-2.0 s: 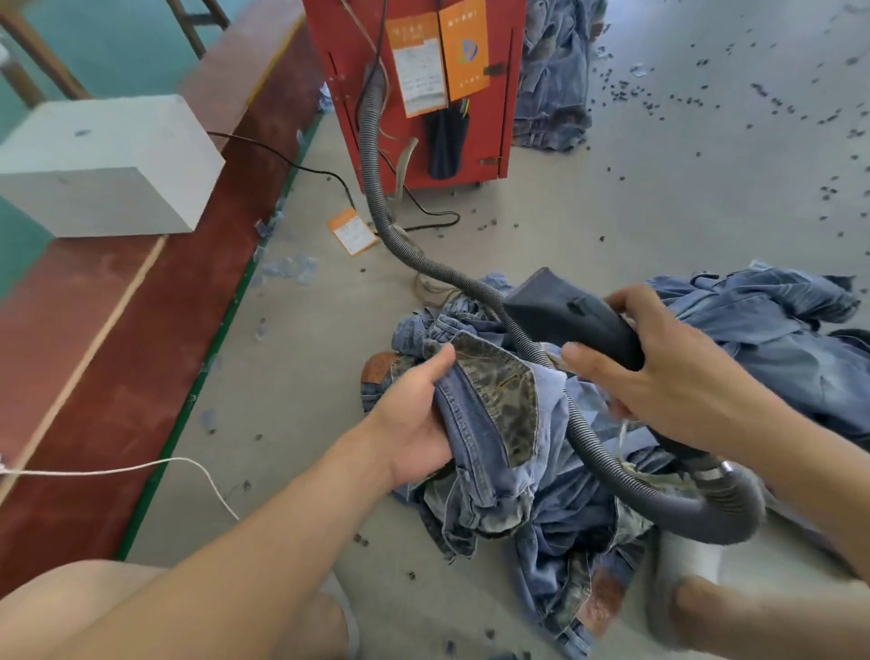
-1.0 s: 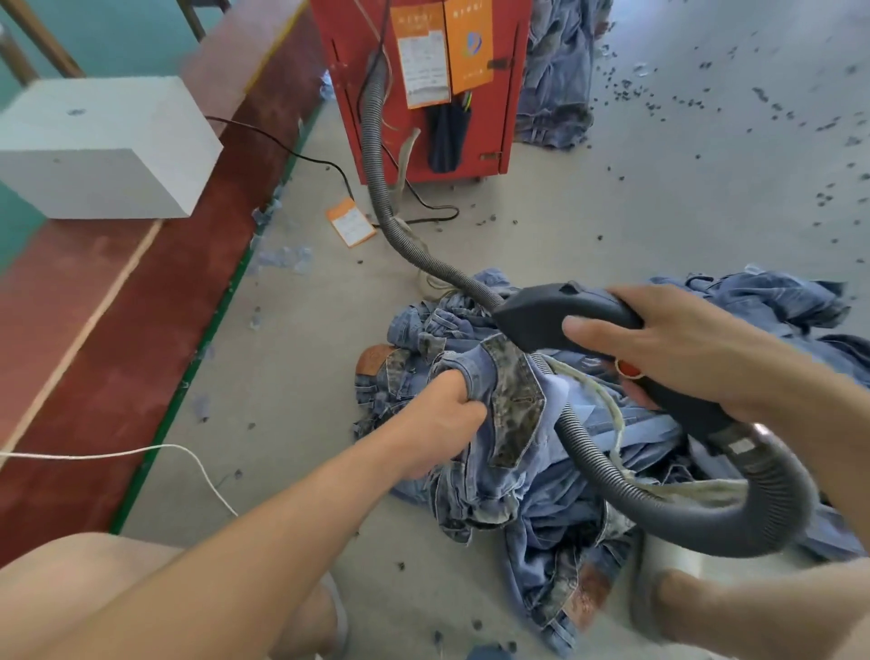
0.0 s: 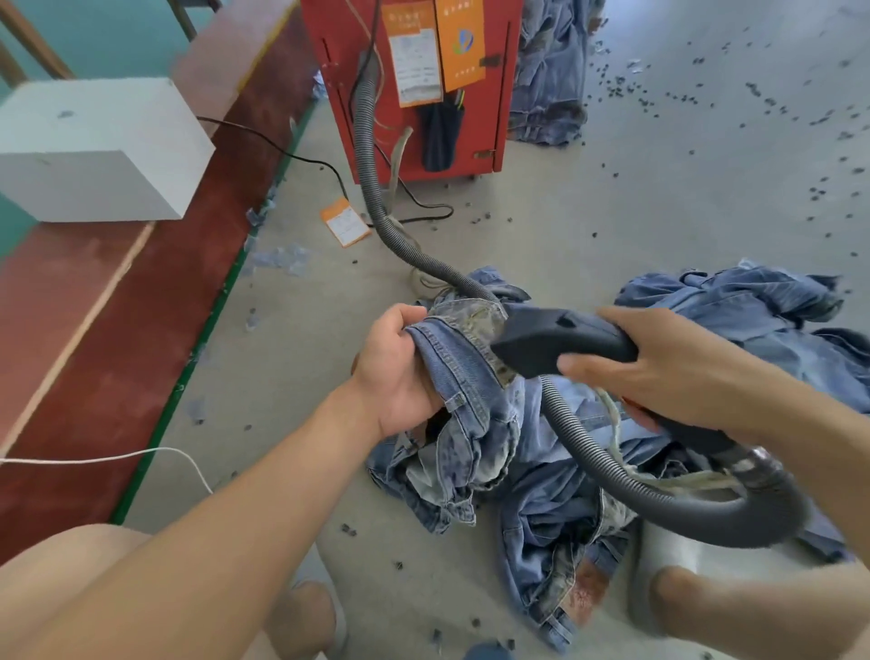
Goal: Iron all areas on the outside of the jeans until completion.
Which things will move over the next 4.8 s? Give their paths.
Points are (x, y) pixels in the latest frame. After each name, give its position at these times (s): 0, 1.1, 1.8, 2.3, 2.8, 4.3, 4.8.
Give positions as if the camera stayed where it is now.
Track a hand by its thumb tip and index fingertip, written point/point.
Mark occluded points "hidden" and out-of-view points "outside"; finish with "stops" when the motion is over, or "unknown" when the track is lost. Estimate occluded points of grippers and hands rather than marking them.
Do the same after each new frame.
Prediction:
dark grey handheld nozzle with hose: (565, 340) (586, 279) (556, 363) (539, 371) (502, 351) (514, 385) (531, 381)
blue jeans with camouflage pocket flaps: (483, 406) (494, 386) (494, 400) (502, 406) (505, 419) (494, 474) (502, 478)
left hand: (434, 312)/(485, 323) (418, 327)/(447, 334) (408, 289)/(489, 328) (437, 292)/(524, 326) (436, 304)/(523, 344) (454, 441)/(493, 414) (482, 450)/(491, 438)
right hand: (561, 358)/(579, 361) (559, 318)/(576, 313) (555, 394)/(556, 363) (542, 401)/(555, 374) (503, 390)/(505, 362) (517, 413)/(520, 392) (532, 402)/(540, 388)

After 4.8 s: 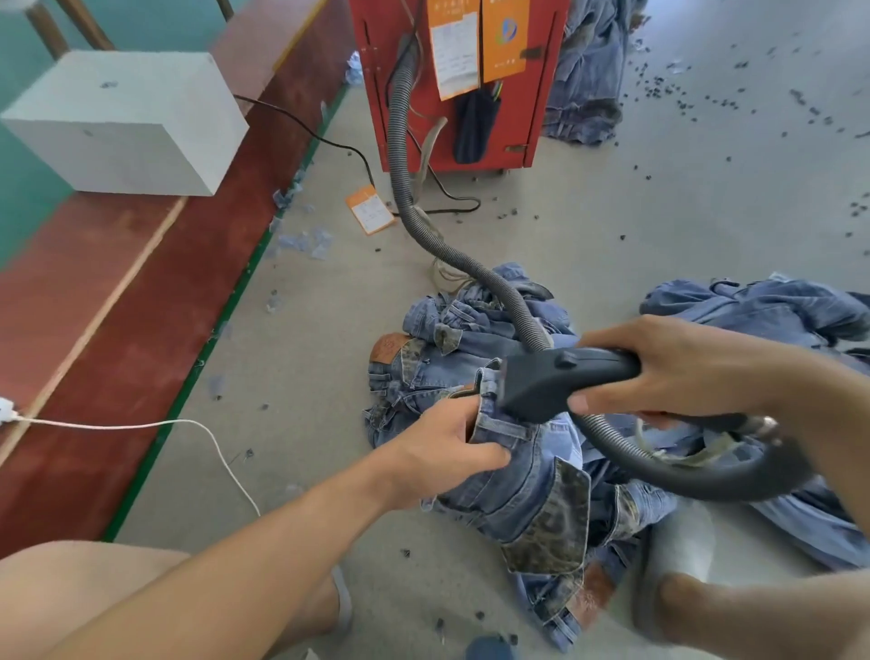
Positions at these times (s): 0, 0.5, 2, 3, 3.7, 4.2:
dark grey handheld nozzle with hose: (567, 378) (567, 385) (587, 308) (597, 348) (581, 336) (580, 330)
blue jeans with camouflage pocket flaps: (527, 474) (525, 473) (512, 398) (515, 397) stops
left hand: (508, 445)/(518, 434) (509, 452)/(532, 412) (475, 340)/(511, 335) (449, 311)/(465, 311) (458, 310)/(489, 310) (453, 300)/(497, 307)
right hand: (569, 400)/(575, 386) (577, 415)/(565, 389) (577, 352)/(600, 348) (601, 387)/(606, 356) (591, 371)/(580, 340) (587, 365)/(582, 338)

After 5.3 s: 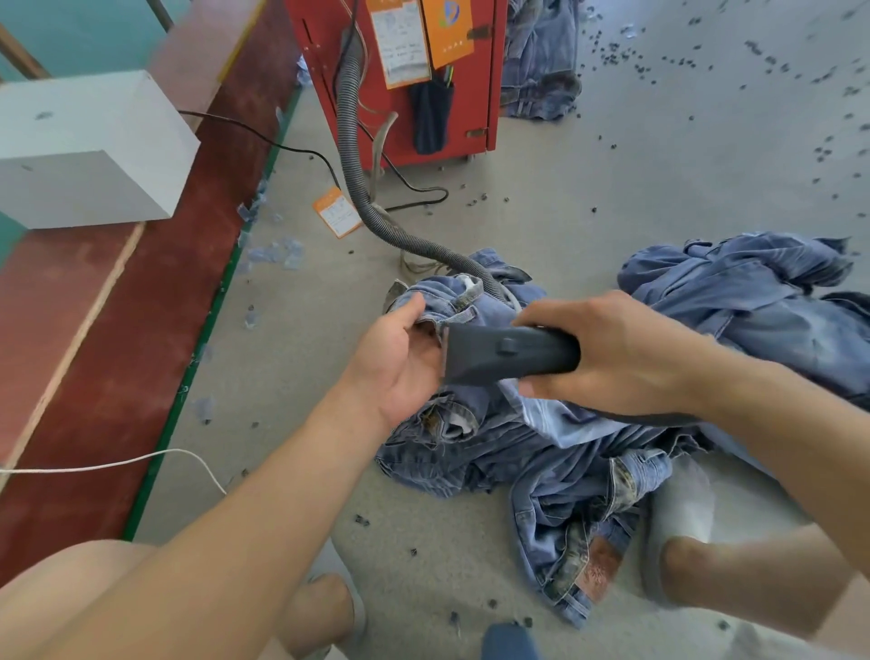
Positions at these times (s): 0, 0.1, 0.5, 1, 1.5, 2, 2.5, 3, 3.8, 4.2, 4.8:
dark grey handheld nozzle with hose: (510, 352) (504, 335) (501, 348) (506, 336) (497, 318) (555, 305) (554, 341) (510, 341) (542, 340) (532, 294) (527, 343)
blue jeans with camouflage pocket flaps: (503, 399) (500, 393) (498, 400) (498, 396) (496, 387) (492, 372) (493, 378) (491, 383) (488, 386) (487, 387) (505, 394)
left hand: (421, 298)/(465, 300) (422, 299)/(476, 304) (422, 290)/(470, 294) (422, 296)/(463, 293) (419, 298)/(465, 298) (402, 333)/(415, 319) (391, 319)/(401, 313) (386, 314)/(399, 309) (381, 322)/(398, 317) (373, 304)/(414, 307) (445, 337)/(457, 305)
right hand: (521, 382)/(515, 352) (513, 367)/(511, 336) (512, 377)/(513, 345) (513, 365)/(524, 341) (501, 351)/(512, 329) (563, 332)/(562, 300) (573, 354)/(571, 337) (526, 355)/(519, 332) (567, 352)/(551, 333) (540, 327)/(531, 291) (539, 374)/(520, 342)

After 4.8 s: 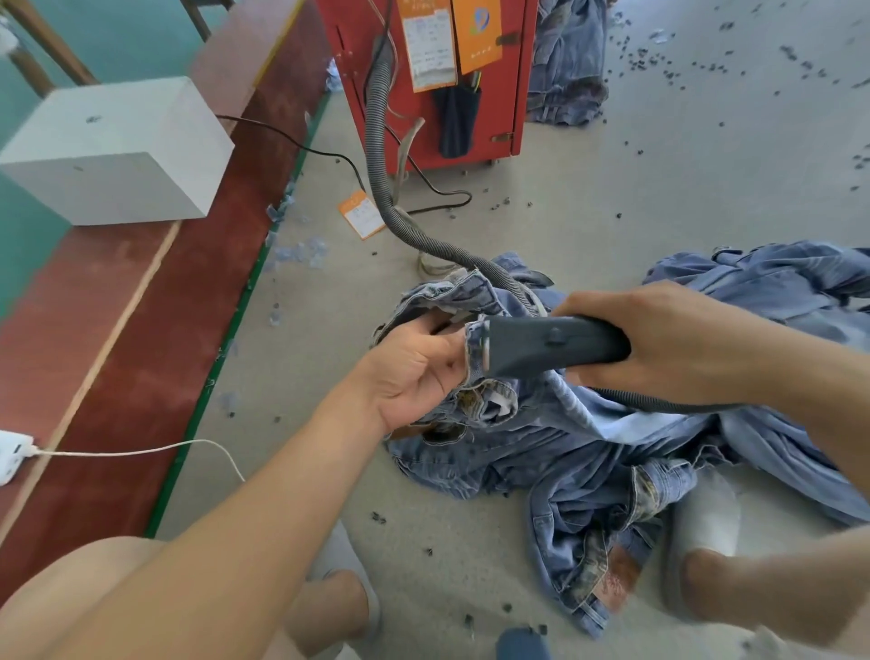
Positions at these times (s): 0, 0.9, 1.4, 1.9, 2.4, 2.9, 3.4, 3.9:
dark grey handheld nozzle with hose: (556, 344) (579, 327) (588, 327) (547, 352) (575, 319) (591, 316) (606, 266) (589, 293)
blue jeans with camouflage pocket flaps: (530, 395) (532, 390) (530, 388) (531, 400) (538, 387) (532, 378) (529, 366) (533, 367)
left hand: (472, 336)/(483, 306) (478, 316)/(486, 307) (463, 307)/(479, 316) (453, 275)/(512, 312) (472, 295)/(513, 300) (519, 320)/(521, 279) (527, 300)/(525, 282) (536, 318)/(515, 290)
right hand: (568, 375)/(549, 342) (589, 369)/(569, 327) (598, 358)/(577, 324) (558, 378)/(536, 343) (583, 356)/(567, 321) (598, 354)/(591, 328) (599, 303)/(619, 290) (589, 327)/(602, 313)

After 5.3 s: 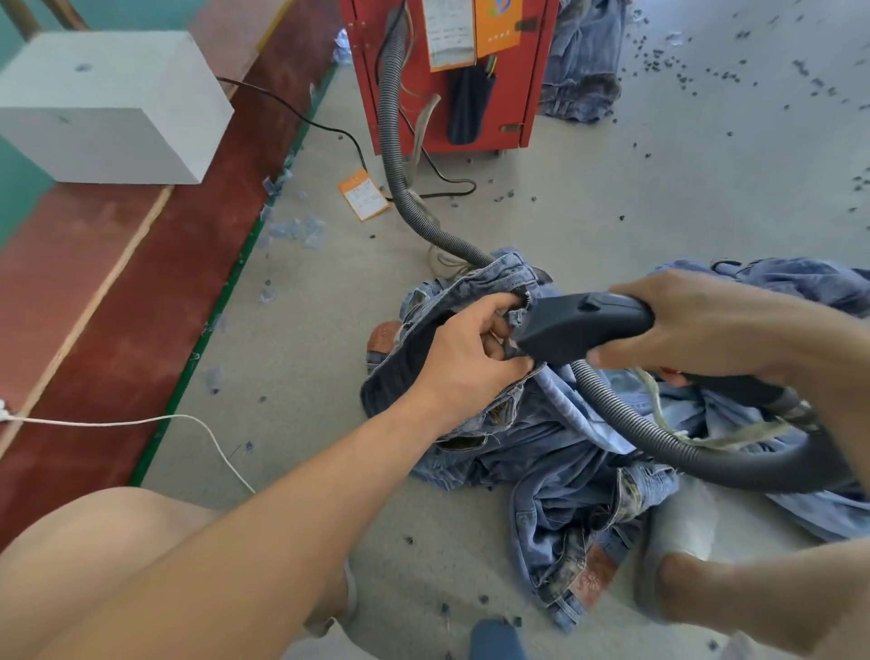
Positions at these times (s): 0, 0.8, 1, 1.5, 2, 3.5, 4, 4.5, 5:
dark grey handheld nozzle with hose: (582, 323) (604, 286) (586, 258) (570, 311) (582, 285) (560, 310) (562, 321) (597, 259) (587, 272)
blue jeans with camouflage pocket flaps: (533, 388) (538, 385) (545, 385) (533, 385) (533, 381) (532, 374) (531, 376) (535, 364) (546, 368)
left hand: (535, 358)/(527, 300) (531, 364)/(525, 301) (538, 367)/(531, 305) (532, 359)/(522, 296) (535, 353)/(505, 285) (476, 278)/(515, 295) (484, 286)/(519, 296) (488, 285)/(515, 299) (499, 296)/(530, 309)
right hand: (589, 354)/(593, 341) (598, 320)/(610, 311) (580, 291)/(598, 291) (573, 346)/(583, 337) (580, 319)/(595, 309) (566, 338)/(577, 318) (571, 344)/(581, 327) (591, 295)/(610, 282) (588, 304)/(607, 291)

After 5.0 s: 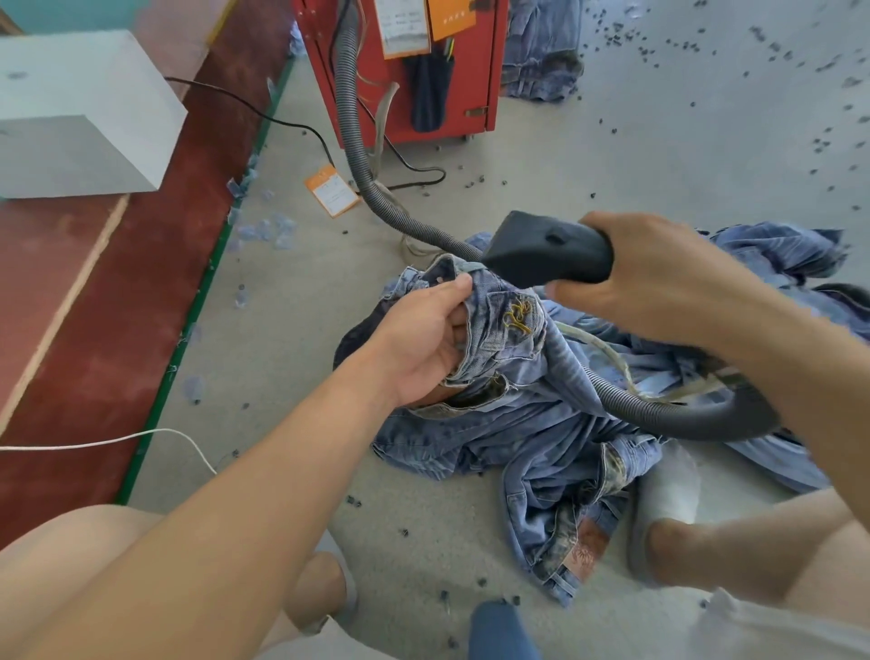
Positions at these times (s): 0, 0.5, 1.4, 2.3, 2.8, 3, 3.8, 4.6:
dark grey handheld nozzle with hose: (549, 252) (535, 262) (562, 345) (536, 357) (536, 348) (524, 335) (541, 313) (524, 266)
blue jeans with camouflage pocket flaps: (519, 351) (509, 346) (500, 379) (481, 368) (483, 377) (492, 371) (505, 366) (513, 365)
left hand: (467, 283)/(500, 293) (444, 271)/(482, 280) (441, 345)/(444, 346) (437, 312)/(468, 320) (440, 304)/(478, 313) (434, 298)/(473, 310) (425, 282)/(476, 303) (460, 317)/(474, 325)
right hand: (552, 284)/(570, 270) (540, 293)/(553, 276) (581, 360)/(565, 334) (558, 377)/(554, 353) (558, 369)/(562, 348) (547, 351)/(548, 333) (556, 334)/(547, 314) (534, 297)/(536, 260)

